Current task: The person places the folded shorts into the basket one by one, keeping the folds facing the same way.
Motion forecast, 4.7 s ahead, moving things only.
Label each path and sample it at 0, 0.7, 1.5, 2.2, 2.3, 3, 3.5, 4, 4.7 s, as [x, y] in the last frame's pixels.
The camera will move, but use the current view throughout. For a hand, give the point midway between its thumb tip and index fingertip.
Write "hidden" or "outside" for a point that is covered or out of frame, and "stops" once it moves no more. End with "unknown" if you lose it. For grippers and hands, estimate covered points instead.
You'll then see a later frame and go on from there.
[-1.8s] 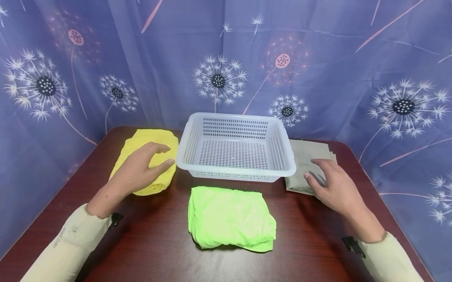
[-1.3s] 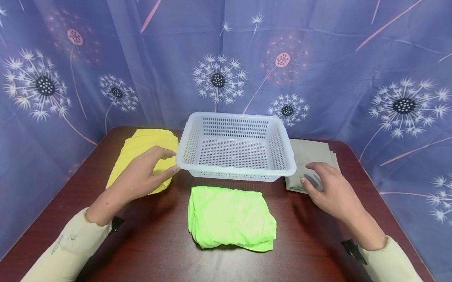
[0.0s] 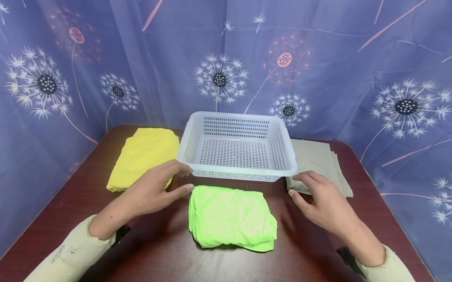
left hand: [193, 182] [203, 191] [207, 194] [209, 197] [209, 197] [209, 195] [208, 200] stops
right hand: [294, 186] [284, 190] [273, 194] [265, 196] [264, 196] [262, 203] [259, 204] [262, 208] [258, 204]

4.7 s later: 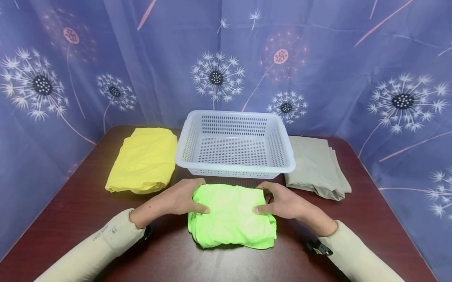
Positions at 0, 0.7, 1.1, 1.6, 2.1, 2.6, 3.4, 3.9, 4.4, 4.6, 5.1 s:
neon green folded shorts: [231, 216] [231, 216] [232, 216] [232, 217] [233, 217] [234, 217] [235, 216] [235, 214] [236, 211] [236, 208] [239, 202]
left hand: [210, 200] [210, 201] [212, 203] [212, 204] [213, 204] [213, 203] [217, 200] [217, 197] [219, 184] stops
right hand: [257, 202] [256, 202] [255, 204] [256, 202] [257, 204] [258, 204] [259, 201] [262, 202] [260, 189] [260, 186] [263, 183]

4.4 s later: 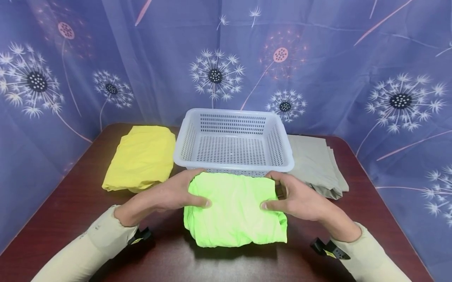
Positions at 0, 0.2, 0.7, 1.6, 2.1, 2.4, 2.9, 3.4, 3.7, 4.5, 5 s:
neon green folded shorts: [235, 210] [236, 207] [239, 202] [241, 192] [242, 184] [243, 179] [243, 172] [243, 169] [242, 165] [243, 159] [243, 157]
left hand: [218, 183] [219, 182] [220, 185] [221, 176] [221, 168] [222, 164] [223, 158] [223, 155] [224, 153] [224, 145] [226, 143]
right hand: [259, 188] [259, 186] [262, 182] [267, 176] [268, 171] [270, 167] [269, 161] [270, 157] [269, 153] [270, 147] [269, 144]

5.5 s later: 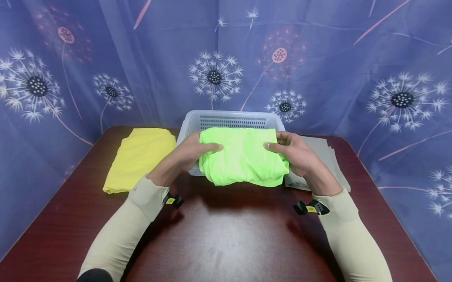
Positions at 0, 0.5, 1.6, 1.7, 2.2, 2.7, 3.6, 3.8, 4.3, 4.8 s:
neon green folded shorts: [243, 157] [243, 155] [243, 149] [243, 148] [241, 145] [239, 142] [238, 142] [237, 143] [235, 145] [235, 147]
left hand: [226, 142] [228, 142] [227, 140] [227, 139] [223, 133] [220, 131] [219, 133] [219, 134] [212, 134] [216, 137]
right hand: [268, 143] [268, 140] [269, 134] [269, 133] [268, 131] [264, 132] [263, 133] [263, 134] [261, 138] [262, 140]

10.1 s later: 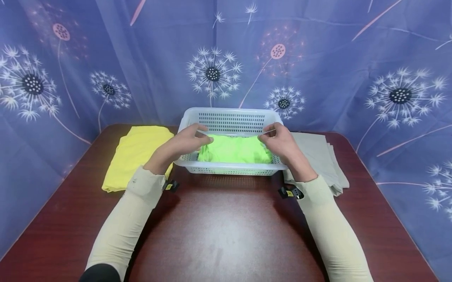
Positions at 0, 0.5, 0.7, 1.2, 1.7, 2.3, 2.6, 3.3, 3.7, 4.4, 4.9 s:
left hand: [212, 134] [216, 138] [217, 140] [216, 143] [215, 150] [213, 157] [208, 161] [202, 165] stops
right hand: [265, 134] [265, 134] [265, 134] [273, 133] [286, 132] [295, 134] [299, 138] [309, 147] [314, 150] [310, 154] [305, 157]

